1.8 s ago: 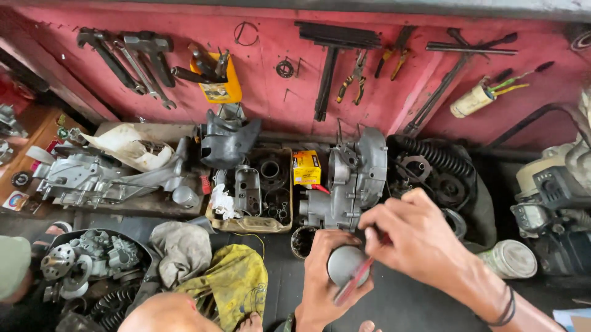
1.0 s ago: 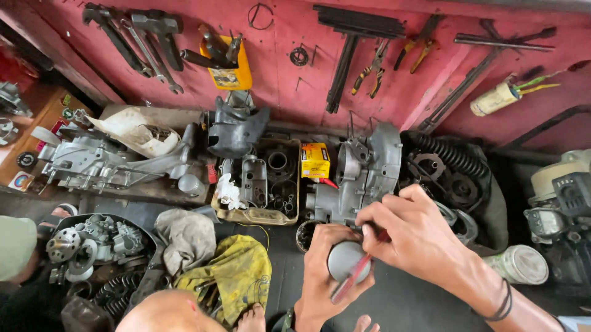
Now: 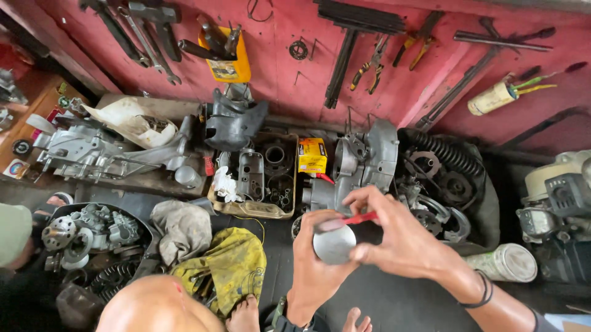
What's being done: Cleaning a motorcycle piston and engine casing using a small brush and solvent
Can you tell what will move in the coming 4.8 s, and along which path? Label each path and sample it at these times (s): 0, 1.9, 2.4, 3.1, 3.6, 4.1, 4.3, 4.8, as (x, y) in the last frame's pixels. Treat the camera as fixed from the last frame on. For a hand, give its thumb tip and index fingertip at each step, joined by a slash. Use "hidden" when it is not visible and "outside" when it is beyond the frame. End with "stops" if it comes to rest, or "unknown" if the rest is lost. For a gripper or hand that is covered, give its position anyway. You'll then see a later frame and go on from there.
silver metal piston: (334, 243) (380, 185) (360, 197) (358, 210) (367, 221) (367, 215) (365, 206) (361, 208)
red toothbrush: (356, 219) (399, 170) (376, 179) (374, 191) (385, 200) (383, 197) (384, 186) (385, 186)
right hand: (346, 256)/(349, 203) (368, 205)/(374, 178) (350, 221)/(356, 189) (349, 232)/(352, 201) (355, 244)/(361, 207) (351, 233)/(361, 196) (348, 227)/(358, 191) (347, 228)/(351, 194)

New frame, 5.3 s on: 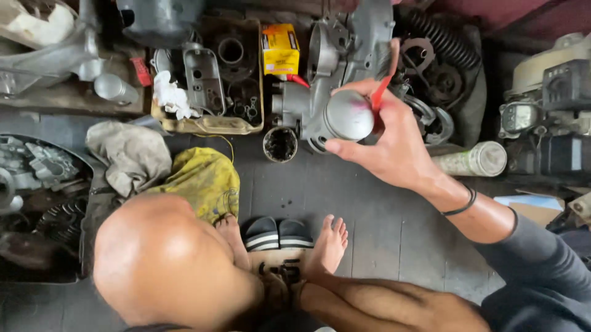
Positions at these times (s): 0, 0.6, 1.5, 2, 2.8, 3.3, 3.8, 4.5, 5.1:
silver metal piston: (349, 116) (352, 101) (325, 152) (301, 157) (315, 175) (288, 165) (309, 196) (288, 198) (299, 198)
red toothbrush: (383, 85) (381, 71) (353, 130) (411, 107) (360, 168) (353, 149) (367, 190) (348, 197) (334, 213)
right hand: (330, 146)/(337, 98) (333, 138)/(339, 91) (325, 191)/(319, 122) (437, 58)/(425, 105) (392, 83)/(427, 101) (401, 27)/(441, 59) (406, 99)/(440, 125) (396, 97)/(423, 119) (367, 116)/(396, 132)

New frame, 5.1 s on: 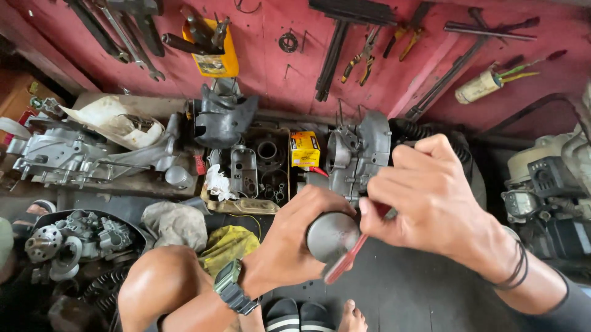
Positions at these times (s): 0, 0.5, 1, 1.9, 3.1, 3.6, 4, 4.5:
silver metal piston: (332, 237) (336, 235) (339, 229) (335, 236) (347, 249) (351, 251) (350, 250) (353, 254)
red toothbrush: (356, 248) (372, 227) (389, 193) (373, 226) (393, 236) (388, 247) (404, 203) (394, 224)
left hand: (350, 248)/(349, 213) (354, 253)/(351, 214) (357, 247)/(353, 206) (353, 251)/(349, 215) (361, 272)/(362, 226) (369, 278)/(366, 230) stops
right hand: (373, 186)/(391, 195) (384, 170)/(401, 183) (398, 151)/(415, 169) (383, 166)/(399, 182) (402, 178)/(415, 195) (403, 185)/(418, 202) (413, 165)/(428, 183) (401, 178)/(417, 194)

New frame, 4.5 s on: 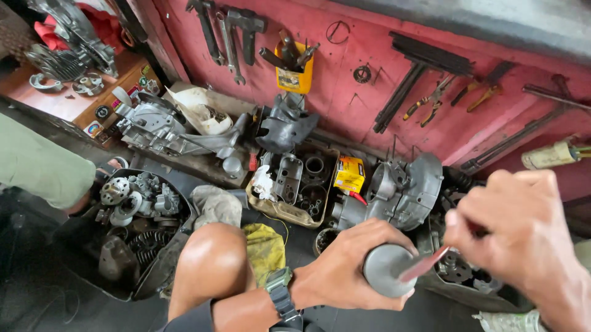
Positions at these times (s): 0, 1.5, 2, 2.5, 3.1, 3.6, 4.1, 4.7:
silver metal piston: (391, 270) (377, 265) (375, 263) (372, 257) (373, 266) stops
red toothbrush: (437, 255) (414, 271) (427, 250) (431, 230) (423, 253) (432, 241) (426, 246) (429, 247)
left hand: (402, 294)/(408, 254) (389, 287)/(394, 249) (388, 284)/(393, 248) (385, 282)/(390, 247) (384, 286)/(389, 249) (387, 288)/(392, 249) (385, 291)/(393, 253) (386, 284)/(393, 249)
right hand: (453, 212)/(466, 231) (435, 212)/(450, 231) (441, 205)/(452, 223) (440, 200)/(452, 218) (435, 208)/(446, 224) (443, 203)/(454, 221) (435, 210)/(452, 231) (438, 208)/(450, 227)

